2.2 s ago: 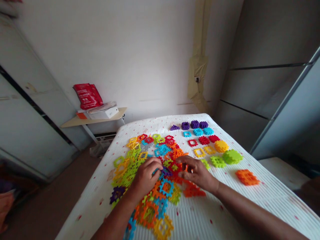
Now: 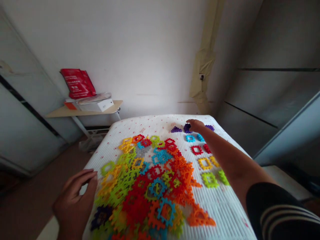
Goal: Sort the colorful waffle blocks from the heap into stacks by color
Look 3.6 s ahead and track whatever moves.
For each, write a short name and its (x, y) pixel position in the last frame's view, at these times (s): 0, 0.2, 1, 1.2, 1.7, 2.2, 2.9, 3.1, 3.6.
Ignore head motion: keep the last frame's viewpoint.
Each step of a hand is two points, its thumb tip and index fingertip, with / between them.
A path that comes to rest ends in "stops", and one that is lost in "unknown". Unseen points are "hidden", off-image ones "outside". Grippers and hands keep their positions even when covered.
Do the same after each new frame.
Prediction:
purple square frame waffle block: (102, 217) (102, 217) (105, 214) (103, 217) (104, 216) (101, 212) (112, 204) (126, 196) (147, 179)
left hand: (97, 176)/(97, 173) (94, 181)/(97, 178) (103, 214)/(101, 214) (101, 218)/(99, 220) (100, 217)/(99, 215) (95, 215)/(96, 212) (105, 206)/(102, 206) (122, 194)/(118, 198) (143, 182)/(140, 181)

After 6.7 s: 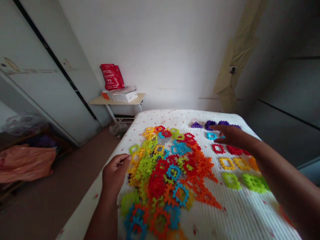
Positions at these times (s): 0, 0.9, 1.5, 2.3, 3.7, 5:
purple triangular waffle block: hidden hidden hidden (158, 154) (166, 174) hidden
left hand: (130, 158)/(130, 157) (150, 167)/(153, 160) (167, 177)/(173, 166) (157, 158)/(157, 157) (167, 169)/(165, 156) (152, 155)/(151, 153)
right hand: (216, 139)/(210, 128) (196, 181)/(191, 174) (195, 182)/(190, 174) (195, 181)/(190, 174) (173, 173)/(173, 172) unknown

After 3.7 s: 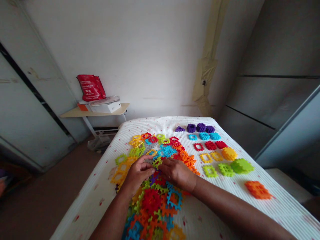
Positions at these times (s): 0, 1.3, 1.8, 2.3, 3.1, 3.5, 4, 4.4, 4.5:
purple triangular waffle block: (154, 176) hidden (179, 128) stops
solid purple waffle block: (118, 188) (118, 188) (118, 188) (118, 188) (118, 190) (122, 188) (120, 183) (125, 187) (131, 186)
left hand: (155, 170)/(153, 159) (140, 160)/(139, 159) (141, 160)/(140, 159) (110, 174)/(110, 175) (124, 192)/(120, 186) (122, 189)/(120, 187) (117, 187)/(120, 182) (118, 192)/(120, 188) (121, 191)/(126, 187)

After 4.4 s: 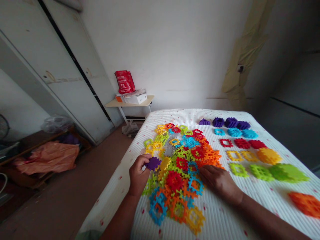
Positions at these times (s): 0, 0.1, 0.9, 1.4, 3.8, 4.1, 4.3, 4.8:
solid purple waffle block: (154, 163) (158, 164) (199, 168) (206, 152) (243, 123) stops
left hand: (148, 166)/(149, 163) (150, 166)/(154, 163) (182, 161)/(192, 166) (171, 148)/(172, 147) unknown
right hand: (202, 175)/(201, 175) (202, 173)/(201, 174) (205, 183)/(195, 163) (206, 161)/(203, 145) (243, 122)/(243, 120) unknown

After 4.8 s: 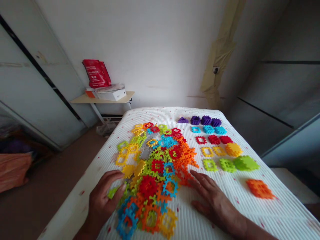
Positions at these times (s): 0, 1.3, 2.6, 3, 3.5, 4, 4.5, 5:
left hand: (122, 186)/(123, 177) (135, 185)/(136, 170) (122, 150)/(124, 146) (116, 149)/(118, 148) stops
right hand: (194, 202)/(187, 179) (173, 183)/(168, 167) (172, 163)/(172, 151) (172, 164)/(173, 151) (172, 164)/(172, 151) (175, 162)/(174, 152) (187, 158)/(183, 158) (187, 159)/(182, 159)

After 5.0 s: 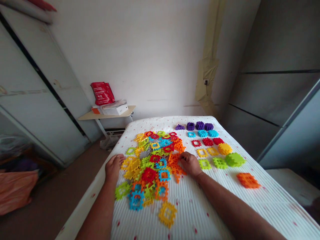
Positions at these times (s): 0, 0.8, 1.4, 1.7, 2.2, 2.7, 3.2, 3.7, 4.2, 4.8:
lime green four-hole waffle block: hidden hidden (143, 166) (142, 165) (158, 159) (164, 171) (176, 168) (222, 159) (219, 161) hidden
left hand: (121, 155)/(123, 156) (133, 163)/(134, 161) (145, 167)/(146, 165) (144, 163)/(146, 163) (154, 157)/(150, 148) (163, 165)/(153, 149) (159, 164)/(154, 152) (155, 164)/(155, 160) (154, 164)/(156, 162) (155, 161)/(156, 158)
right hand: (184, 160)/(180, 160) (183, 160)/(179, 161) (182, 160)/(179, 160) (183, 160)/(179, 161) (181, 160)/(177, 158) (166, 177)/(161, 164) (177, 172)/(171, 161) (224, 164)/(215, 153) (223, 167)/(214, 157) (204, 168)/(201, 167)

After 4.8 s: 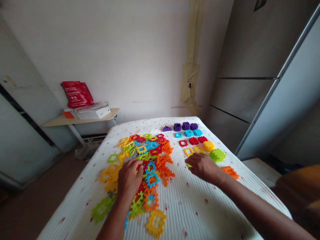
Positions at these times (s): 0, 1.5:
left hand: (141, 166)/(143, 163) (147, 144)/(149, 143)
right hand: (191, 167)/(188, 167) (175, 181)/(178, 186)

